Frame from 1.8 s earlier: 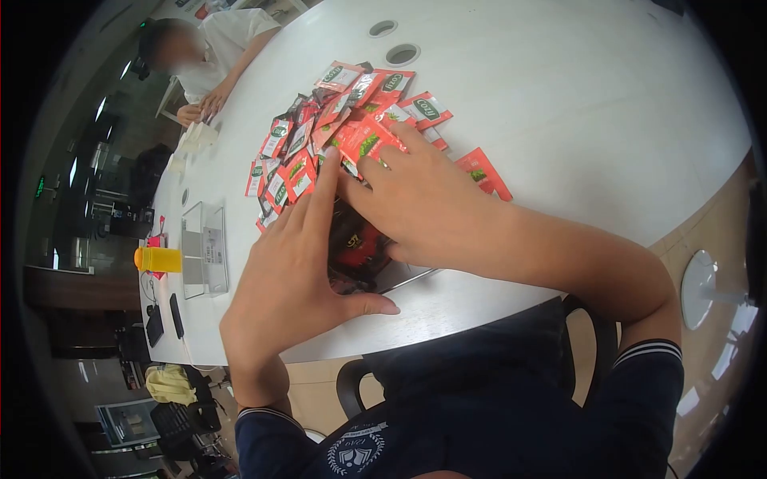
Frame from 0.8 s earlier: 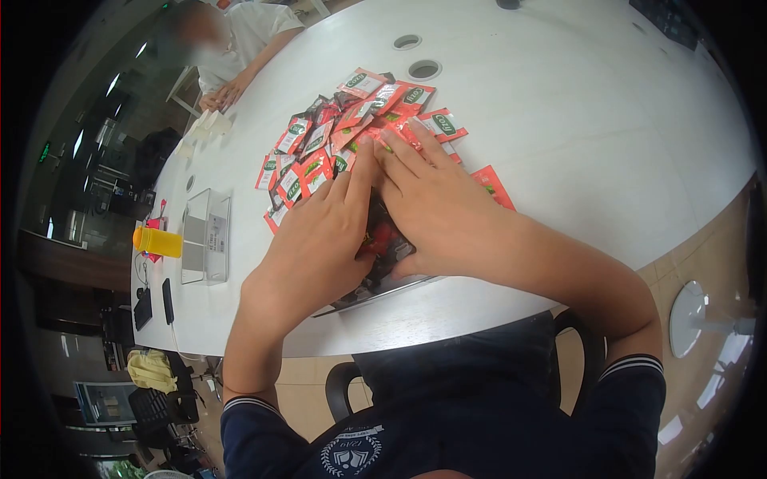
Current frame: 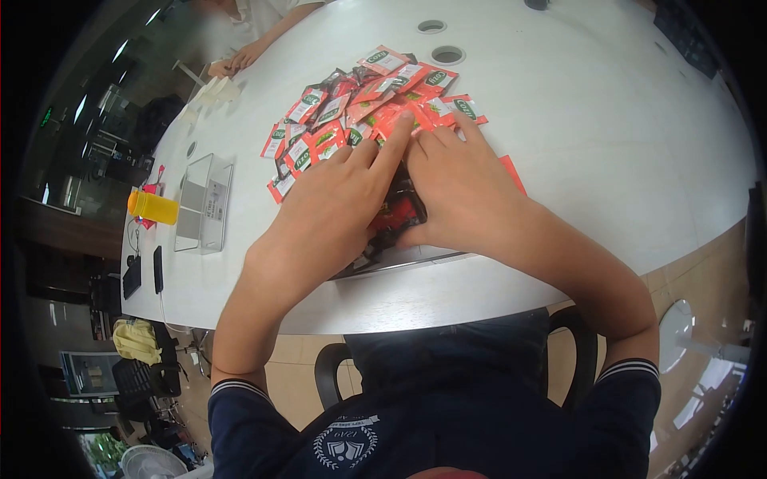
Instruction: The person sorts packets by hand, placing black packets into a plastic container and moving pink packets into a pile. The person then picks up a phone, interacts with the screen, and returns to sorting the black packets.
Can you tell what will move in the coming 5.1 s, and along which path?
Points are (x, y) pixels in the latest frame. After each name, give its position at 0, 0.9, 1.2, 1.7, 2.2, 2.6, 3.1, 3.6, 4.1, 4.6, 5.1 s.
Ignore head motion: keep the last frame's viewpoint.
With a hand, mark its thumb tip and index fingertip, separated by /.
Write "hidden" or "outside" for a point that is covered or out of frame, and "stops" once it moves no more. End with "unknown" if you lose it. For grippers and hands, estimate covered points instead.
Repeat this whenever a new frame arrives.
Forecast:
row of black coffee packets: (399, 212) (391, 199) (383, 190) (385, 190) (385, 208) (375, 203) (377, 205) stops
left hand: (367, 222)/(405, 116) (365, 309)/(295, 218) (362, 301)/(304, 224) (359, 300)/(296, 222) (360, 299)/(304, 222) (360, 298)/(306, 224) (362, 297)/(313, 225) (248, 175)/(247, 147) (326, 137)/(319, 116) (309, 134)/(307, 127) (309, 134)/(307, 128)
right hand: (405, 228)/(412, 146) (392, 258)/(407, 259) (378, 248)/(395, 252) (371, 254)/(383, 257) (417, 237)/(362, 171) (395, 235)/(328, 169) (400, 242)/(338, 151) (493, 32)/(487, 70) (445, 98)/(454, 84) (405, 165)/(404, 138) (400, 214)/(392, 186)

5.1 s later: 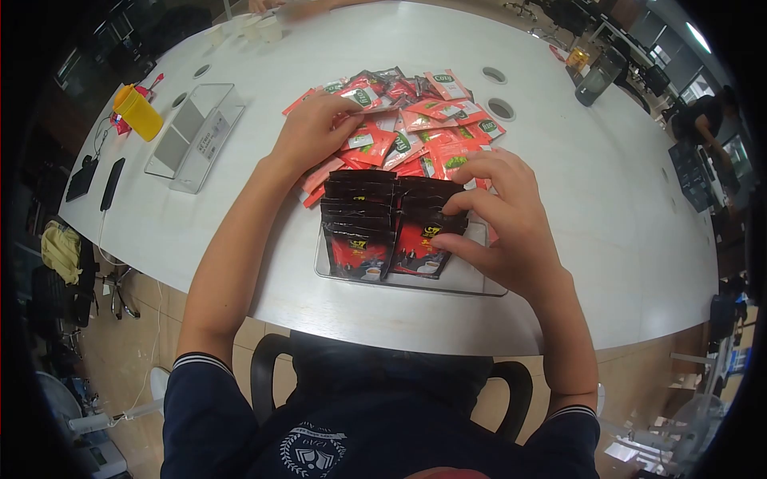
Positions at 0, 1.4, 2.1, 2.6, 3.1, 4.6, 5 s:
pink tea packet: (360, 97) (360, 97) (360, 91) (344, 107) hidden hidden hidden
left hand: (357, 118)/(355, 110) (354, 118)/(354, 109) (349, 107)/(340, 104) (325, 97)/(332, 92) (375, 83)/(357, 72) (339, 121)/(339, 109) (306, 112)/(306, 106)
right hand: (445, 242)/(461, 217) (449, 245)/(468, 224) (481, 193)/(497, 195) (481, 194)/(495, 193) (485, 184)/(500, 187) (481, 196)/(517, 207) (403, 94)/(387, 62)

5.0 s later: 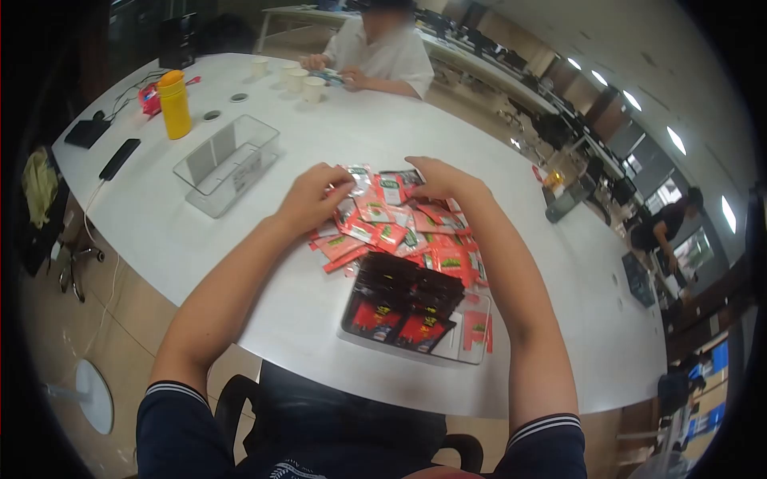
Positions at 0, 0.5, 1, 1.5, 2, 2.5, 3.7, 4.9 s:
pair of black and red packets: (405, 178) (402, 178) (406, 172) (417, 179) (486, 161) (589, 229) (538, 263) (428, 324)
left hand: (348, 190)/(347, 184) (354, 194)/(354, 188) (350, 189)/(352, 183) (348, 188)/(348, 185) (348, 189)/(349, 185) (351, 191)/(352, 186) (350, 187)/(351, 182) (402, 311)/(416, 271)
right hand: (415, 195)/(408, 163) (413, 191)/(408, 174) (417, 184)/(415, 171) (422, 169)/(428, 168) (493, 142)/(499, 116) (608, 243)/(605, 207) (542, 231)/(544, 257) (424, 333)/(429, 310)

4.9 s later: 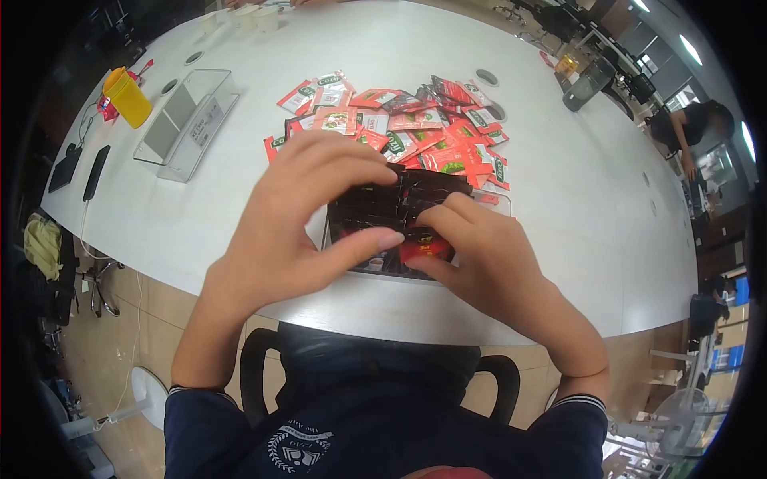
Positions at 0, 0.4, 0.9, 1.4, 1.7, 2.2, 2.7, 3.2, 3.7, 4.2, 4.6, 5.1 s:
row of black coffee packets: (430, 216) (438, 217) (439, 231) (430, 229) (436, 226) (424, 222) (430, 225) (435, 228) (429, 224) (411, 227) (407, 226) (416, 224)
pair of black and red packets: (425, 245) (422, 247) (440, 249) (441, 246) (439, 248) (435, 250) (429, 252) (433, 253) (426, 253) (414, 253) (409, 250) (410, 258)
left hand: (376, 238)/(383, 179) (401, 260)/(418, 208) (414, 259)/(450, 184) (403, 263)/(456, 157) (392, 258)/(454, 161) (393, 260)/(452, 164) (381, 260)/(447, 161) (385, 259)/(459, 167) (343, 252)/(405, 120) (332, 254)/(366, 166) (331, 252)/(365, 164) (365, 243)/(388, 158)
right hand: (425, 257)/(425, 227) (438, 255)/(445, 234) (460, 263)/(464, 196) (432, 259)/(451, 174) (493, 255)/(496, 252) (460, 247)/(462, 240) (476, 263)/(485, 267) (480, 259)/(484, 262) (471, 257)/(477, 227) (417, 266)/(424, 163) (401, 264)/(411, 153) (449, 220)/(456, 214)

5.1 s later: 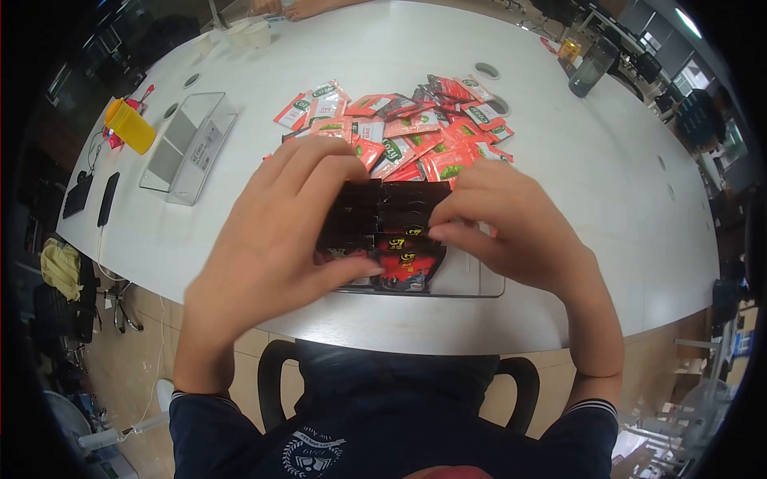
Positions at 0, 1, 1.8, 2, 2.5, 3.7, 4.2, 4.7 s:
bunch of black and red packets: (448, 90) (448, 90) (447, 90) (431, 98) (430, 49) (405, 21) (391, 25) (383, 25)
left hand: (357, 261)/(367, 175) (383, 273)/(382, 221) (311, 43)/(330, 38) (304, 59)/(321, 54) (395, 5)/(407, 10) outside outside outside
right hand: (443, 232)/(451, 225) (492, 178)/(489, 166) (450, 111)/(446, 72) (441, 108)/(430, 87) (438, 35)/(424, 20) outside outside (421, 8)/outside

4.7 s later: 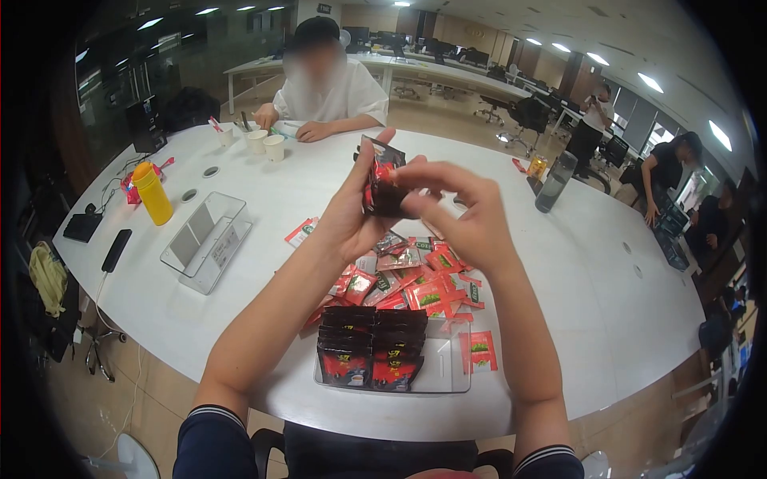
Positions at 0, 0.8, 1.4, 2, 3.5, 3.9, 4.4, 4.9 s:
bunch of black and red packets: (383, 180) (341, 211) (362, 208) (376, 209) (348, 224) (350, 224) (350, 224) (392, 208)
black and red packet: (388, 243) (390, 245) (434, 160) (384, 211) hidden hidden hidden hidden
black and red packet: hidden hidden hidden hidden (442, 250) (447, 243) (450, 240) (428, 192)
left hand: (360, 140)/(391, 133) (324, 184)/(340, 180) (347, 177)/(365, 173) (353, 181)/(379, 176) (342, 209)/(345, 197) (342, 209)/(344, 198) (343, 210)/(347, 198) (389, 171)/(406, 166)
right hand: (413, 194)/(407, 179) (408, 247)/(393, 237) (444, 176)/(441, 166) (374, 230)/(387, 189) (438, 260)/(451, 246) (440, 263)/(456, 253) (452, 234)/(460, 227) (412, 192)/(422, 181)

